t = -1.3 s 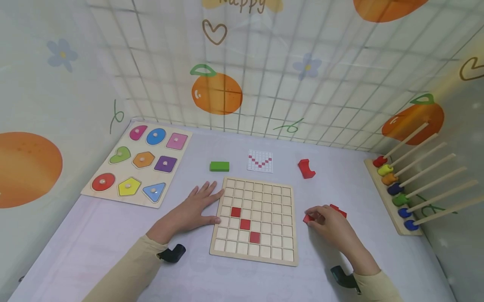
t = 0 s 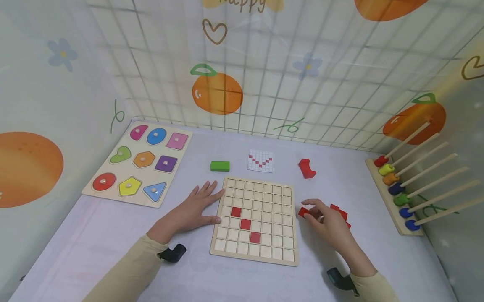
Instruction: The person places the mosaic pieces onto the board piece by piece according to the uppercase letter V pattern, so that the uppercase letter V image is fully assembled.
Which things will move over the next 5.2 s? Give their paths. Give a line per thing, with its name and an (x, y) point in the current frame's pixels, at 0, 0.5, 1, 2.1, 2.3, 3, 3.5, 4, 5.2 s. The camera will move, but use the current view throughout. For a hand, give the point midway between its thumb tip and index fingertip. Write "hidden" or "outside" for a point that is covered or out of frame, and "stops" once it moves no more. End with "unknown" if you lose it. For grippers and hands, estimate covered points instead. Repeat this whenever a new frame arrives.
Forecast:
red square mosaic tile: (303, 212) (295, 208) (286, 207) (261, 204) (255, 202) (235, 200) (231, 200) stops
right hand: (302, 210) (294, 208) (285, 207) (260, 203) (254, 201) (234, 199) (229, 199) stops

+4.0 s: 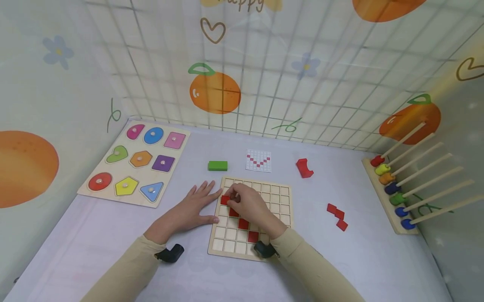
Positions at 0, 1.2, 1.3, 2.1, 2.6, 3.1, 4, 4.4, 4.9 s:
right hand: (226, 200) (225, 201) (225, 200) (231, 200) (239, 203) (250, 207) (279, 210) (295, 209) (318, 205)

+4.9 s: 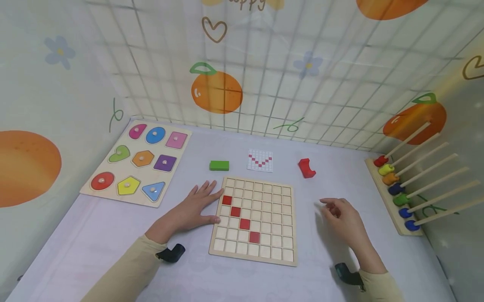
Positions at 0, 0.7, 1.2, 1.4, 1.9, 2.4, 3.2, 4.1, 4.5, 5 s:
red square mosaic tile: (334, 209) (333, 209) (334, 209) (334, 209) (333, 208) (332, 207) (326, 206) (307, 210) (297, 212) (285, 218)
right hand: (320, 206) (330, 208) (330, 209) (331, 209) (327, 207) (328, 208) (324, 206) (307, 209) (298, 211) (285, 218)

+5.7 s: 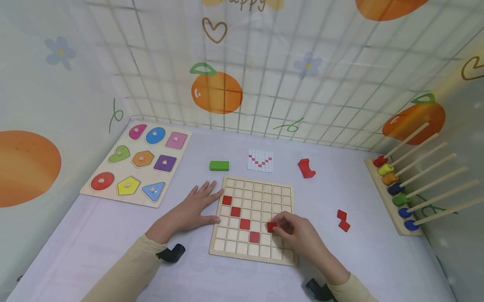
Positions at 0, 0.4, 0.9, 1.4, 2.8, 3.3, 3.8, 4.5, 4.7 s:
right hand: (270, 226) (266, 228) (265, 229) (263, 228) (264, 226) (271, 225) (284, 222) (320, 212) (329, 211)

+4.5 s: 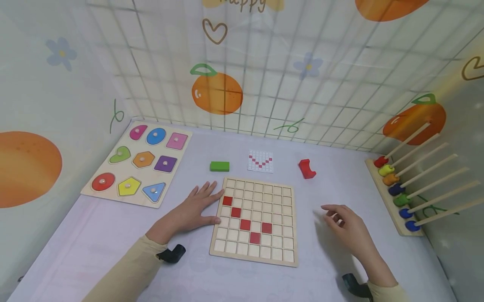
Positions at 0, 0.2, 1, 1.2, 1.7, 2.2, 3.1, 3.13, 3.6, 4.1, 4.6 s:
red square mosaic tile: (342, 215) (342, 215) (342, 215) (342, 215) (341, 214) (340, 213) (338, 211) (337, 211) (330, 211) (318, 213) (309, 215)
right hand: (321, 213) (330, 212) (340, 216) (339, 215) (339, 215) (337, 214) (336, 212) (335, 212) (329, 212) (318, 213) (308, 215)

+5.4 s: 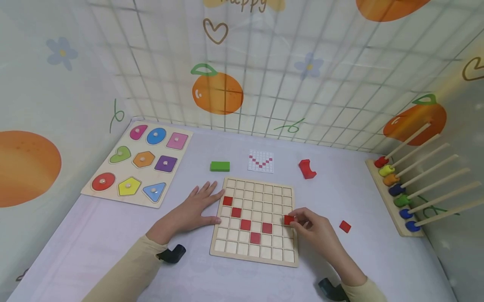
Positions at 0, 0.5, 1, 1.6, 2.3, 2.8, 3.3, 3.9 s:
red square mosaic tile: (289, 220) (283, 220) (278, 219) stops
right hand: (288, 219) (281, 220) (276, 219) (275, 220) (274, 220) (274, 220) (274, 219) (279, 220)

